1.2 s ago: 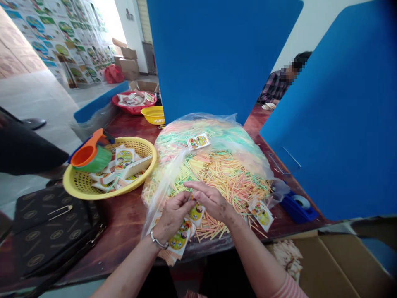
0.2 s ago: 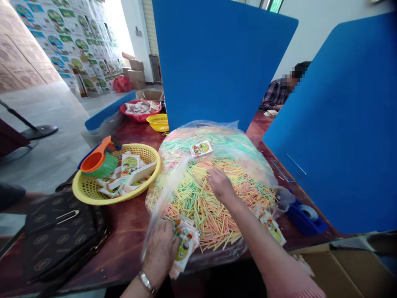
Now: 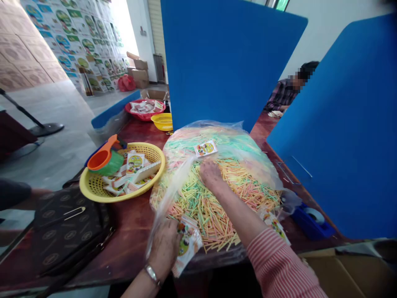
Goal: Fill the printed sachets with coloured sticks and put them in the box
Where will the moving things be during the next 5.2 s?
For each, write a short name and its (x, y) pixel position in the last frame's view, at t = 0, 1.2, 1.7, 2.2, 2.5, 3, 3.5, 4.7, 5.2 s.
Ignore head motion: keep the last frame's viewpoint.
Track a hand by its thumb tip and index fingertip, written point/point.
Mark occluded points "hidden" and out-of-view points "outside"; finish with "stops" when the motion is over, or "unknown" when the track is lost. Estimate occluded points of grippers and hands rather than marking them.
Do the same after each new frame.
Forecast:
white printed sachet: (186, 242) (191, 224) (199, 228) (200, 225) (203, 224) (210, 218) (268, 225) (274, 232) (274, 232)
bunch of coloured sticks: hidden (214, 165) (224, 191) (219, 199) (211, 202) hidden hidden hidden hidden
left hand: (178, 233)/(179, 232) (192, 218)/(189, 220) (201, 219)/(199, 224) (203, 216)/(199, 221) (204, 215)/(201, 218) (207, 219)/(205, 217) (181, 240)/(180, 234) (180, 231)/(178, 225) (176, 233)/(177, 229)
right hand: (203, 169)/(202, 167) (215, 168)/(212, 164) (220, 190)/(215, 192) (211, 201)/(207, 201) (221, 193)/(212, 183) (216, 213)/(211, 210) (271, 219)/(269, 211) (209, 168)/(206, 165) (219, 180)/(218, 185)

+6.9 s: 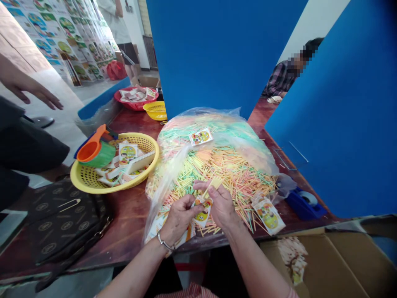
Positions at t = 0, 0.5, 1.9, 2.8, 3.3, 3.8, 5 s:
white printed sachet: (202, 210) (204, 210) (268, 213) (261, 209) stops
white printed sachet: hidden hidden hidden (181, 224) (181, 224) (181, 224) (185, 201)
bunch of coloured sticks: (213, 185) (219, 180) hidden hidden hidden hidden hidden
left hand: (203, 208)/(195, 211) (202, 207)/(194, 212) (190, 218)/(189, 217) (177, 219)/(176, 214) (178, 218)/(175, 213) (172, 218)/(173, 216) (188, 196)/(188, 202)
right hand: (209, 187)/(202, 186) (217, 181)/(210, 181) (273, 211)/(270, 205) (189, 159)/(188, 159) (191, 164)/(192, 161) (197, 164)/(195, 161) unknown

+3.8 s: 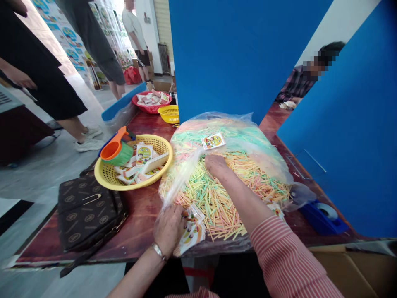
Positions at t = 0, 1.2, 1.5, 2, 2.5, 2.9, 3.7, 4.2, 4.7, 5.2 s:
white printed sachet: (192, 228) (199, 203) (205, 204) (205, 205) (211, 205) (233, 205) (281, 219) stops
white printed sachet: hidden hidden hidden hidden hidden hidden (193, 225) (193, 225) (187, 218) (198, 203)
left hand: (183, 219)/(184, 217) (201, 198)/(201, 204) (209, 199)/(206, 203) (208, 198)/(207, 204) (210, 197)/(206, 201) (218, 205)/(216, 202) (187, 221)/(187, 214) (185, 217)/(185, 216) (187, 207)/(188, 207) (195, 199)/(196, 204)

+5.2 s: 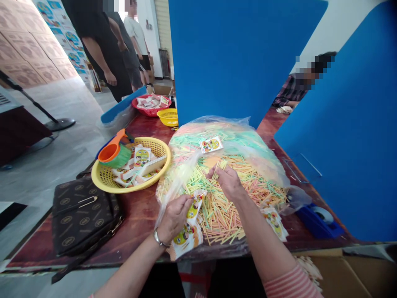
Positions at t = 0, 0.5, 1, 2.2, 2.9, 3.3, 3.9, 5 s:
white printed sachet: (194, 207) (199, 209) (214, 205) (272, 220) (272, 220) (272, 220) (272, 220) hidden
white printed sachet: hidden hidden hidden (190, 231) (190, 220) (196, 211) (201, 212) (267, 221)
bunch of coloured sticks: (219, 169) (208, 183) hidden hidden hidden hidden hidden hidden
bunch of coloured sticks: hidden hidden hidden hidden (212, 165) (221, 172) (208, 187) hidden
left hand: (192, 202)/(193, 208) (196, 200)/(197, 204) (207, 203)/(206, 202) (182, 222)/(186, 219) (189, 213)/(190, 216) (193, 207)/(194, 213) (199, 206)/(198, 212) (210, 223)/(210, 223)
right hand: (216, 169)/(210, 173) (205, 185)/(198, 180) (212, 201)/(212, 191) (204, 176)/(203, 173) (209, 168)/(212, 172) (220, 174)/(213, 179) (208, 190)/(205, 180) (264, 220)/(265, 209)

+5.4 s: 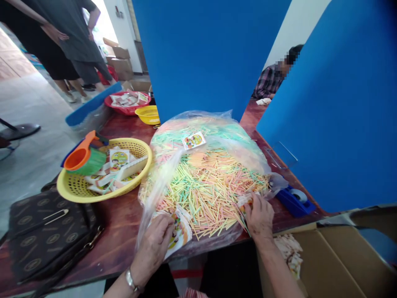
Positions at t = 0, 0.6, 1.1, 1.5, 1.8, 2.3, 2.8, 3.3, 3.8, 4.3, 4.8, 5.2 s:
white printed sachet: (248, 204) (247, 216) (247, 216) (247, 216) (247, 216) (247, 216) (247, 216) (247, 216) hidden hidden hidden hidden
white printed sachet: (179, 229) (179, 229) (174, 230) (177, 217) (187, 213) (189, 212) (189, 209) (195, 212) (234, 205) (248, 212) (254, 208) (254, 208)
bunch of coloured sticks: hidden hidden (197, 158) (208, 158) (206, 181) (196, 193) hidden hidden hidden hidden hidden hidden
left hand: (173, 227)/(177, 225) (169, 226)/(170, 219) (169, 220)/(170, 221) (175, 211)/(175, 218) (187, 211)/(186, 215) (189, 209)/(186, 213) (191, 206)/(188, 207) (195, 209)/(193, 210) (202, 215)/(201, 208) (175, 228)/(175, 224) (172, 224)/(175, 219) (169, 221)/(175, 218)
right hand: (247, 202)/(250, 192) (194, 164)/(193, 162) (197, 162)/(195, 164) (204, 161)/(201, 161) (205, 178)/(203, 177) (198, 190)/(194, 182) (199, 191)/(192, 189) (206, 188)/(206, 183) (234, 202)/(228, 198) (242, 193)/(239, 185) (195, 166)/(193, 165) (194, 169)/(192, 167)

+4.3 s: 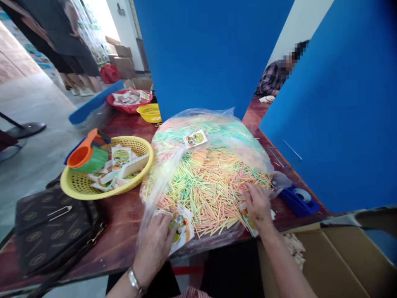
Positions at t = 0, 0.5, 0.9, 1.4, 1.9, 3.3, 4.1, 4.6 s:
white printed sachet: (249, 212) (256, 207) (256, 207) (256, 207) (256, 207) hidden hidden hidden
white printed sachet: (180, 228) (180, 228) (180, 228) (179, 216) (189, 209) (252, 212) (254, 218) (254, 218)
bunch of coloured sticks: hidden hidden hidden (204, 156) (212, 167) hidden hidden hidden
left hand: (176, 226)/(176, 222) (173, 222)/(176, 217) (170, 219)/(176, 216) (176, 209)/(174, 215) (186, 204)/(185, 210) (198, 211)/(197, 211) (174, 226)/(175, 219) (172, 221)/(177, 220)
right hand: (244, 192)/(241, 184) (196, 164)/(194, 164) (196, 167)/(194, 166) (201, 160)/(199, 163) (207, 170)/(203, 172) (248, 198)/(244, 196) (242, 184)/(237, 177) (200, 161)/(198, 160)

